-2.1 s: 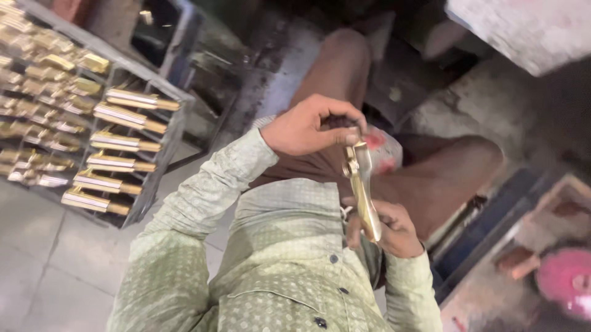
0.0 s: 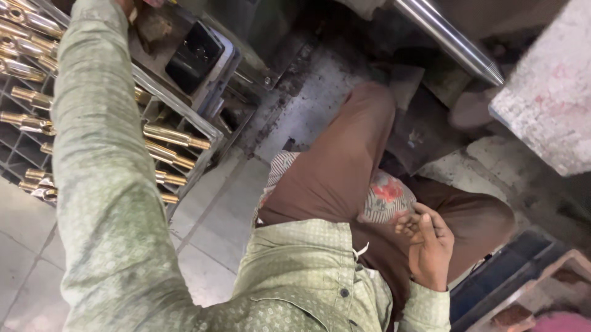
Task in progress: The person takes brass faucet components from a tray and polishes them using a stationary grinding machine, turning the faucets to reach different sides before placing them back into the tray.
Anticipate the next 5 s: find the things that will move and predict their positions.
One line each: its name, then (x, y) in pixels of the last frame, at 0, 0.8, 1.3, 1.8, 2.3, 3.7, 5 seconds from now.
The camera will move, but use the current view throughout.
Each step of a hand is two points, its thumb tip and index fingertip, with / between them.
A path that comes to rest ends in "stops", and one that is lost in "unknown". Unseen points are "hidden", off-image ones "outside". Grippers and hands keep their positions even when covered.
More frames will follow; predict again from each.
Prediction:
brass faucet body: (41, 190) (41, 190) (41, 190) (77, 151) (72, 190) (435, 253) (444, 156)
right hand: (426, 216)/(415, 205) (426, 204)/(414, 196) (438, 188)/(431, 193) (438, 190)/(436, 188) (440, 190)/(438, 188) (408, 285)/(404, 250) (452, 173)/(444, 160)

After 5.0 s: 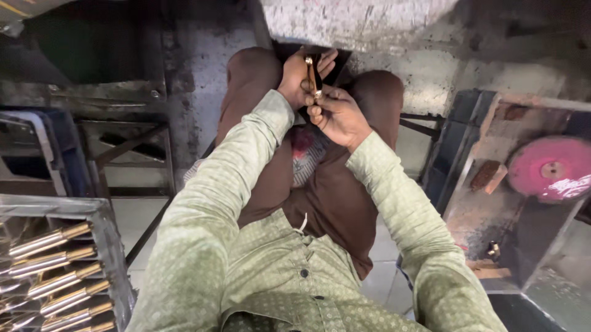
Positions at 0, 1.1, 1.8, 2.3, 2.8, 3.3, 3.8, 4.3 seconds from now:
brass faucet body: (313, 77) (312, 68) (322, 194) (325, 194) (316, 90) (315, 79) stops
left hand: (307, 49)/(329, 47) (307, 45)/(322, 49) (347, 163)/(374, 170) (348, 157)/(376, 163) (311, 64)/(334, 66) (309, 52)/(318, 57) (313, 57)/(318, 61) (313, 56)/(318, 59)
right hand: (318, 97)/(305, 87) (315, 79)/(304, 70) (286, 219)/(285, 193) (291, 225)/(288, 194) (323, 116)/(308, 106) (320, 92)/(307, 84) stops

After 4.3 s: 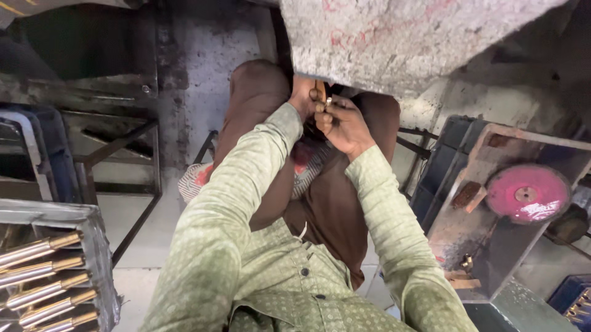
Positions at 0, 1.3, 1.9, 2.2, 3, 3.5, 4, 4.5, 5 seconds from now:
brass faucet body: (321, 91) (327, 212) (310, 98) (312, 90) (315, 90) (317, 136) (332, 222) (334, 221) (322, 140)
left hand: (315, 65)/(320, 69) (343, 177)/(367, 182) (303, 68)/(320, 70) (305, 60)/(317, 58) (312, 59)/(317, 66) (329, 101)/(347, 110) (362, 190)/(383, 200) (362, 187)/(386, 198) (313, 104)/(331, 104)
right hand: (327, 106)/(315, 97) (301, 249)/(295, 217) (316, 130)/(303, 119) (317, 113)/(306, 102) (318, 105)/(307, 95) (295, 172)/(292, 153) (294, 249)/(295, 222) (299, 254)/(299, 220) (319, 182)/(308, 165)

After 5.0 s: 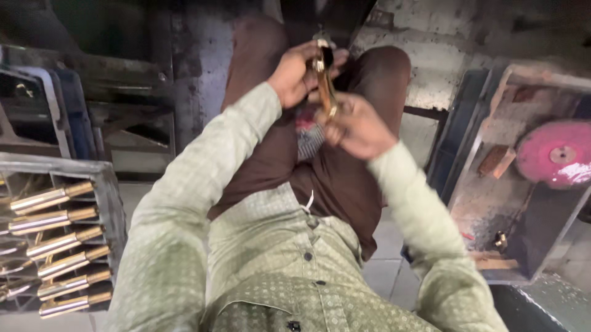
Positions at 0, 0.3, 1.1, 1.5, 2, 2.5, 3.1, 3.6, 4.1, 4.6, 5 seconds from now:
brass faucet body: (325, 78) (324, 38) (315, 103) (320, 137) (321, 130) (322, 125) (331, 129) (326, 132) (334, 127) (319, 49) (322, 29)
left hand: (315, 44)/(335, 44) (313, 19)/(328, 16) (316, 62)/(338, 62) (324, 88)/(354, 89) (301, 91)/(314, 78) (307, 97)/(298, 88) (305, 93)/(297, 92) (292, 98)/(279, 77) (285, 122)/(282, 101) (319, 79)/(313, 63) (336, 49)/(329, 38)
right hand: (321, 118)/(310, 102) (330, 60)/(316, 49) (300, 149)/(294, 125) (304, 183)/(295, 152) (338, 167)/(324, 148) (336, 166)/(335, 137) (344, 170)/(337, 155) (350, 165)/(350, 147) (378, 136)/(372, 122) (333, 29)/(322, 25) (326, 16)/(316, 14)

